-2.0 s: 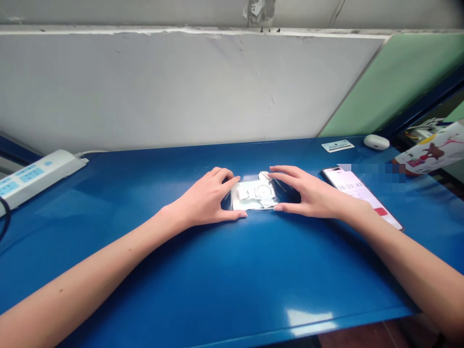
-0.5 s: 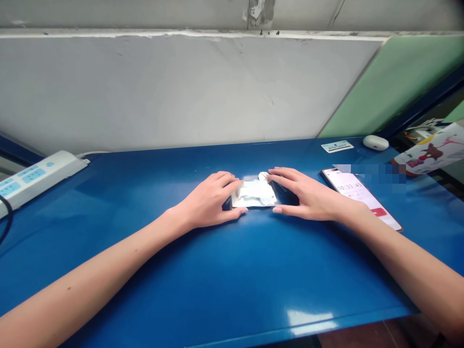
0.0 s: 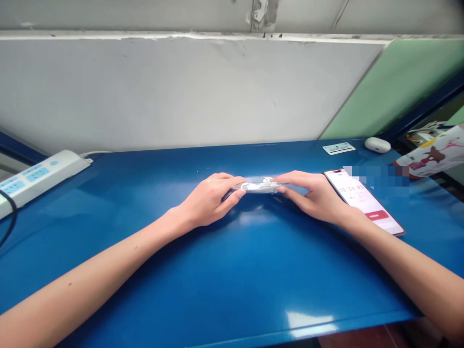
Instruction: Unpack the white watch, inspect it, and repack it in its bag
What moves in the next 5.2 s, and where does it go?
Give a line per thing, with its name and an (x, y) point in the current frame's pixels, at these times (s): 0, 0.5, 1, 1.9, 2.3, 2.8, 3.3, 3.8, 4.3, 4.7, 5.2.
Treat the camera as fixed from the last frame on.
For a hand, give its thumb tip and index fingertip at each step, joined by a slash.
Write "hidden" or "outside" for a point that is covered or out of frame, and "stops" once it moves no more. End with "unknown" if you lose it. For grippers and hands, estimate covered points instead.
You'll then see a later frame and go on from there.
clear plastic bag with card and round tag: (258, 187) (257, 195) (256, 199) stops
left hand: (241, 192)/(248, 183) (247, 212)/(253, 182) (248, 219)/(252, 188) (248, 214)/(253, 193) (249, 215)/(250, 194) (249, 213)/(246, 193) (252, 220)/(238, 194) (251, 219)/(239, 192) (248, 218)/(247, 188) (249, 219)/(248, 192) (249, 218)/(249, 193)
right hand: (280, 189)/(270, 185) (275, 190)/(273, 182) (275, 204)/(265, 185) (275, 213)/(261, 186) unknown

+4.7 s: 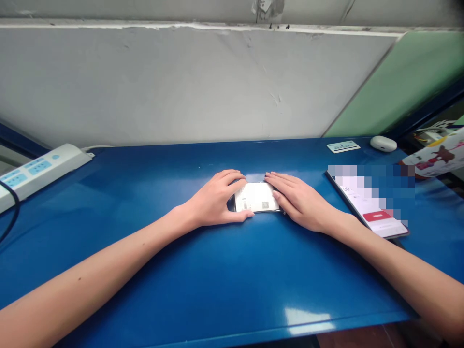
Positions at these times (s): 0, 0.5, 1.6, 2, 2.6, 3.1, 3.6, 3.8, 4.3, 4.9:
left hand: (251, 216)/(250, 189) (251, 215)/(251, 190) (246, 208)/(250, 179) (251, 206)/(249, 182) stops
right hand: (274, 195)/(263, 181) (278, 195)/(260, 180) (273, 201)/(261, 189) (270, 201)/(264, 190) (268, 203)/(264, 197) (266, 199)/(264, 192) (280, 193)/(274, 188) (283, 197)/(277, 188) (269, 203)/(262, 187) (273, 201)/(265, 187)

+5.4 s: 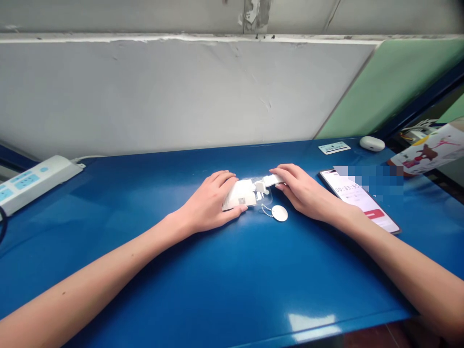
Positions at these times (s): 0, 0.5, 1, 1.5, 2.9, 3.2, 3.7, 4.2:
white wristwatch: (268, 182) (266, 173) (263, 182) (265, 163) (245, 171) stops
left hand: (246, 209)/(242, 183) (249, 214)/(239, 177) (249, 196)/(249, 174) (248, 186)/(255, 197) (259, 186)/(271, 199) stops
right hand: (280, 186)/(267, 173) (284, 177)/(273, 166) (278, 188)/(267, 172) (268, 162)/(261, 167) (244, 141)/(221, 157) (245, 139)/(220, 157) (246, 136)/(220, 156) (249, 140)/(221, 156)

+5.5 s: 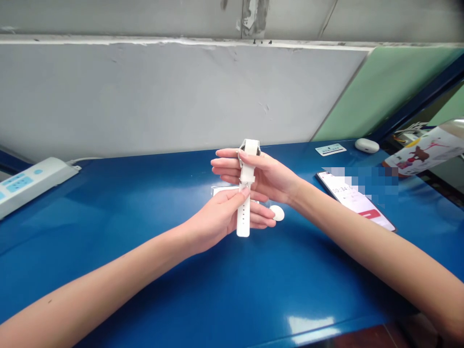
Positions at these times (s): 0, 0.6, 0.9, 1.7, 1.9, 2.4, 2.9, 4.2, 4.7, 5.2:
white wristwatch: (248, 173) (248, 174) (255, 163) (244, 168) (248, 171) (247, 172) (246, 173) (253, 192) (259, 185) (269, 183)
clear plastic bag with card and round tag: (236, 198) (236, 198) (236, 198) (236, 198) (236, 198) (236, 198) (236, 198) (236, 198) (246, 202) (246, 196)
left hand: (258, 187)/(273, 204) (268, 198)/(275, 209) (288, 233)/(282, 199) (264, 192)/(263, 198) (269, 194)/(268, 207) (263, 188)/(264, 202) (267, 193)/(268, 207) (238, 194)/(249, 181) (252, 216)/(247, 185) (250, 206)/(246, 183)
right hand: (236, 151)/(219, 154) (234, 157)/(218, 155) (256, 131)/(238, 138) (242, 137)/(231, 161) (250, 126)/(222, 160) (253, 120)/(223, 155) (248, 128)/(219, 156) (263, 203)/(250, 190) (276, 190)/(264, 182) (284, 187)/(274, 181)

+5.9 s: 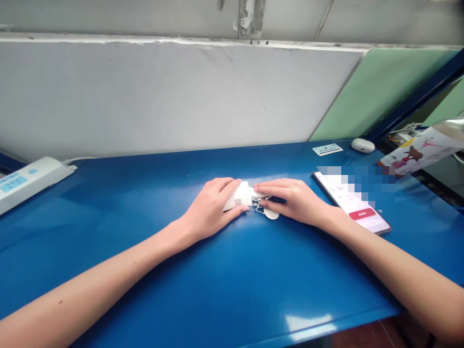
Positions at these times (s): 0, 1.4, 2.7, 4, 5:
white wristwatch: (257, 193) (249, 195) hidden hidden (249, 203)
left hand: (247, 207)/(244, 186) (248, 209)/(243, 185) (246, 212)/(243, 184) (247, 212)/(244, 185) (239, 222)/(254, 196)
right hand: (262, 203)/(252, 195) (257, 221)/(250, 204) (257, 213)/(246, 193) (271, 183)/(281, 162) (269, 199)/(258, 199)

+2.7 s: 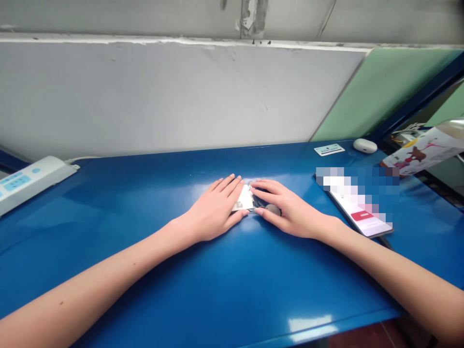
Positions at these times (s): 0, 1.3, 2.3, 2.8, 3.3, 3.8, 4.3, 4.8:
white wristwatch: hidden hidden (251, 202) (260, 194) (253, 196) stops
clear plastic bag with card and round tag: (244, 197) (243, 197) (249, 204) (259, 199) (255, 203) stops
left hand: (247, 212)/(245, 184) (249, 212)/(246, 184) (241, 222)/(256, 196) (240, 204)/(241, 171) (249, 220)/(248, 176) (250, 217)/(244, 182) (249, 227)/(245, 183) (249, 227)/(244, 182)
right hand: (258, 213)/(248, 193) (272, 183)/(283, 161) (270, 199)/(260, 199) (272, 177)/(269, 183) (265, 185)/(259, 181) (263, 219)/(254, 181) (265, 229)/(255, 177) (264, 227)/(254, 176)

